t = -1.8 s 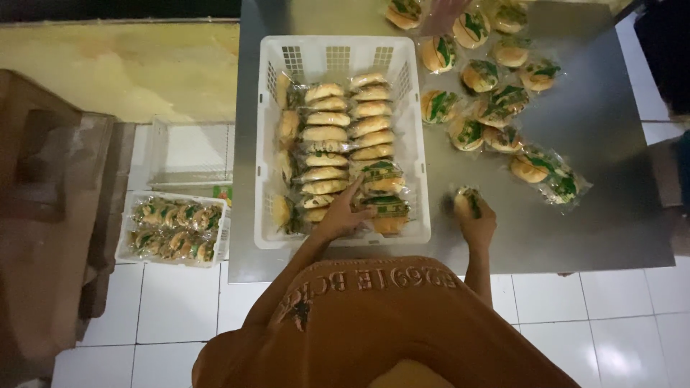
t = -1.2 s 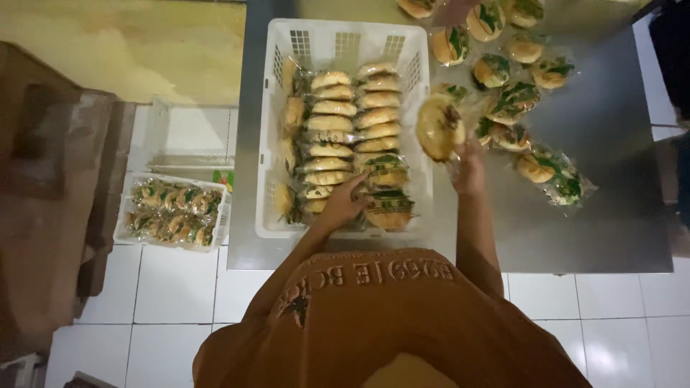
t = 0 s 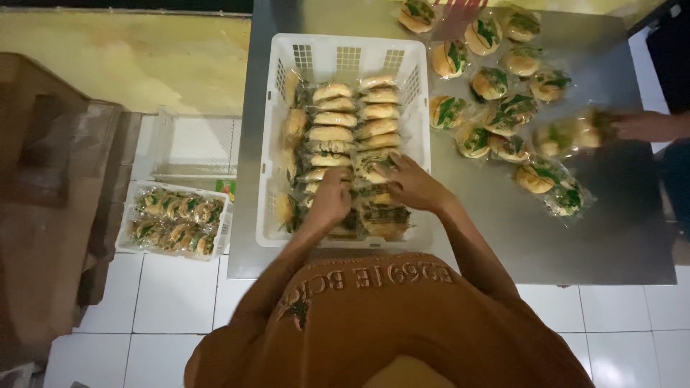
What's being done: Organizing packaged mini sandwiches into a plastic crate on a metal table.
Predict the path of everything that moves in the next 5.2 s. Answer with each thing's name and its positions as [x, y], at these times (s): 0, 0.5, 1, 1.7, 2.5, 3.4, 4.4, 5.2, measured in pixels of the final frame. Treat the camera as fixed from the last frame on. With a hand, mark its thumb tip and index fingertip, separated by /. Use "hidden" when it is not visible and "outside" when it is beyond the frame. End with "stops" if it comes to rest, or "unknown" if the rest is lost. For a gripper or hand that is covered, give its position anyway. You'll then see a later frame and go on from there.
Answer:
wrapped golden mini sandwich: hidden hidden [441, 175] [441, 114] [381, 153] [388, 144] [388, 148] [385, 152]
left hand: [346, 188]/[350, 170] [375, 173]/[366, 154] [413, 196]/[404, 160] [372, 138]/[366, 124] [382, 142]/[386, 136] [394, 159]/[386, 130] [388, 166]/[390, 135] [398, 179]/[398, 141]
right hand: [389, 187]/[371, 166] [423, 164]/[417, 153] [425, 191]/[436, 163] [448, 133]/[473, 104] [386, 171]/[390, 163] [374, 233]/[390, 197] [393, 227]/[390, 214] [434, 148]/[449, 123]

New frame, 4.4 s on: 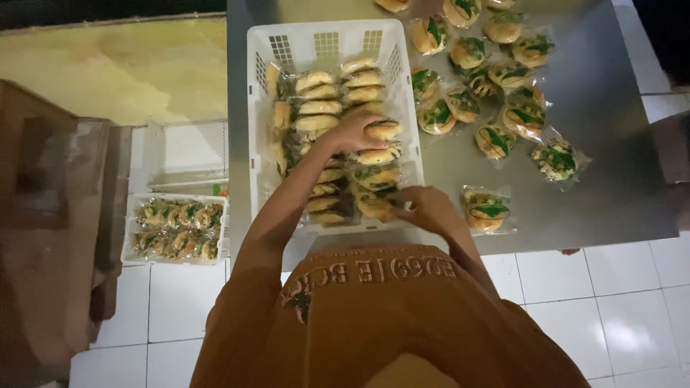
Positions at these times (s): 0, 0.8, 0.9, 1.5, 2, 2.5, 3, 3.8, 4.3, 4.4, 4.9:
wrapped golden mini sandwich: [382, 130] [380, 134] [380, 129] [370, 138] stops
wrapped mini sandwich with green label: [437, 117] [432, 118] [434, 116] [438, 130] [362, 100] [363, 103] [367, 114] stops
wrapped mini sandwich with green label: [461, 105] [461, 105] [461, 105] [461, 105] [461, 105] [461, 105] [426, 111] [423, 59] [346, 92] [345, 89] [371, 88]
left hand: [385, 150]/[383, 118] [395, 161]/[392, 122] [399, 170]/[395, 126] [378, 123]/[379, 108] [338, 90]/[338, 81] [363, 112]/[345, 96] [353, 119]/[349, 106] [351, 128]/[350, 103] [338, 119]/[343, 101] [333, 93]/[334, 85] [382, 95]/[373, 77]
right hand: [395, 210]/[391, 197] [429, 127]/[442, 100] [424, 123]/[444, 99] [435, 120]/[451, 111] [349, 118]/[366, 86] [365, 114]/[378, 103] [409, 130]/[428, 101] [421, 60]/[437, 39] [341, 100]/[373, 87] [343, 102]/[374, 94] [434, 122]/[450, 109]

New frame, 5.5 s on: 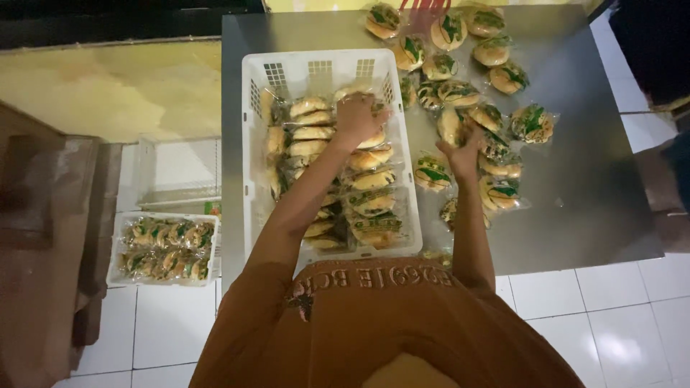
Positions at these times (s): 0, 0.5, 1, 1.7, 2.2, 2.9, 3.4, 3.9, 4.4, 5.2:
wrapped mini sandwich with green label: [372, 113] [369, 111] [379, 98] stops
wrapped golden mini sandwich: [451, 127] [368, 68] [368, 85] [362, 82] [369, 79] [363, 78] [375, 70] stops
wrapped bun with green label: hidden hidden hidden hidden [421, 130] [428, 134] [444, 168] [439, 157] stops
wrapped round bun with green label: [486, 230] [486, 230] [486, 230] [486, 230] [486, 230] [486, 230] [486, 230] [486, 230] [447, 208] [451, 209]
left hand: [389, 113]/[371, 99] [374, 120]/[359, 100] [356, 94]/[351, 82] [401, 113]/[385, 81] [396, 102]/[374, 64] [374, 92]/[354, 70] [382, 125]/[366, 99] [414, 225]/[403, 179] [413, 220]/[401, 174] [394, 231]/[394, 214]
right hand: [436, 139]/[463, 120] [382, 75]/[380, 55] [398, 83]/[380, 67] [410, 143]/[408, 129] [402, 151]/[408, 126] [417, 142]/[424, 129] [437, 178]/[451, 161] [455, 231]/[487, 218] [429, 234]/[462, 213] [427, 215]/[460, 194]

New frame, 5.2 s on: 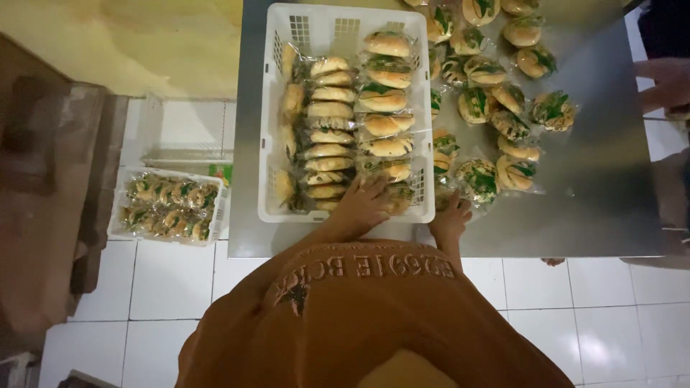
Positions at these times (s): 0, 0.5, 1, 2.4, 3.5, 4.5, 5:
wrapped round bun with green label: [447, 202] [469, 207] [473, 195] [323, 197] [325, 206] [320, 201] [326, 198]
left hand: [387, 219]/[390, 202] [345, 210]/[349, 198] [311, 191]/[311, 177] [325, 216]/[305, 173] [304, 191]/[313, 176] [314, 203]/[312, 174] [334, 217]/[312, 171]
right hand: [423, 206]/[460, 188] [449, 204]/[481, 203] [481, 222]/[484, 200] [328, 221]/[331, 179] [324, 229]/[315, 191] [420, 162]/[418, 163] [426, 182]/[440, 163]

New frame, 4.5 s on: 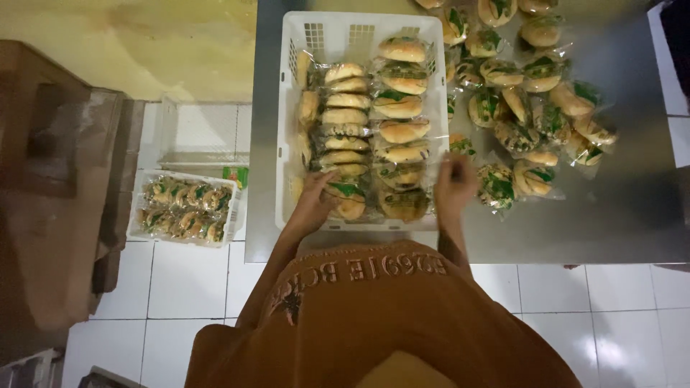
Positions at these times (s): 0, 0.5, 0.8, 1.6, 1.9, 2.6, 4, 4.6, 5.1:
wrapped bun with green label: [460, 145] [460, 145] [460, 145] [460, 145] [460, 145] [460, 145] [458, 150] [461, 105] [333, 112]
wrapped bun with green label: [464, 174] [463, 175] [485, 166] [351, 151] [339, 153] [339, 159] [346, 164] stops
left hand: [338, 200]/[336, 171] [358, 214]/[336, 168] [361, 211]/[333, 167] [352, 175]/[322, 131] [334, 171]/[314, 139] [331, 178]/[319, 151] [365, 166]/[365, 145] [369, 167]/[357, 147] [350, 176]/[360, 165]
right hand: [447, 159]/[444, 159] [449, 179]/[463, 160] [469, 171]/[498, 165] [351, 166]/[378, 131] [349, 179]/[366, 144] [353, 178]/[357, 155] [438, 165]/[452, 138] [479, 120]/[488, 109] [335, 127]/[339, 100]

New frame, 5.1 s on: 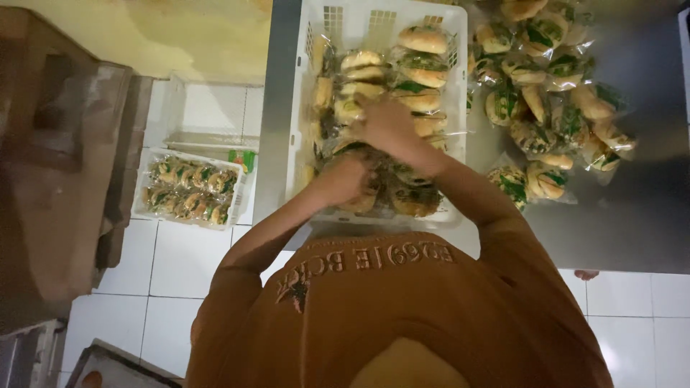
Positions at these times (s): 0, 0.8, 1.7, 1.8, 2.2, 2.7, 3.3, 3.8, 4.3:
wrapped bun with green label: [356, 106] [360, 128] [367, 118] [372, 126] stops
wrapped bun with dark speckles: [509, 186] hidden [491, 171] [491, 173] [529, 130] [369, 77] [379, 101] [367, 102] [371, 100]
wrapped pale bun with green label: [467, 99] [467, 99] [467, 99] [467, 99] hidden hidden hidden [472, 93] [490, 79]
left hand: [362, 171]/[372, 161] [359, 131]/[345, 106] [352, 139]/[344, 112] [365, 147]/[351, 114] [377, 160]/[365, 118] [377, 150]/[354, 114] [389, 113]/[375, 71] [379, 129]/[377, 93] [374, 126]/[368, 92]
right hand: [350, 121]/[355, 93] [461, 129]/[465, 106] [470, 191]/[512, 169] [470, 180]/[510, 160] [543, 147]/[536, 130] [380, 99]/[374, 56] [382, 114]/[374, 86] [470, 81]/[476, 68] [488, 93]/[492, 88]

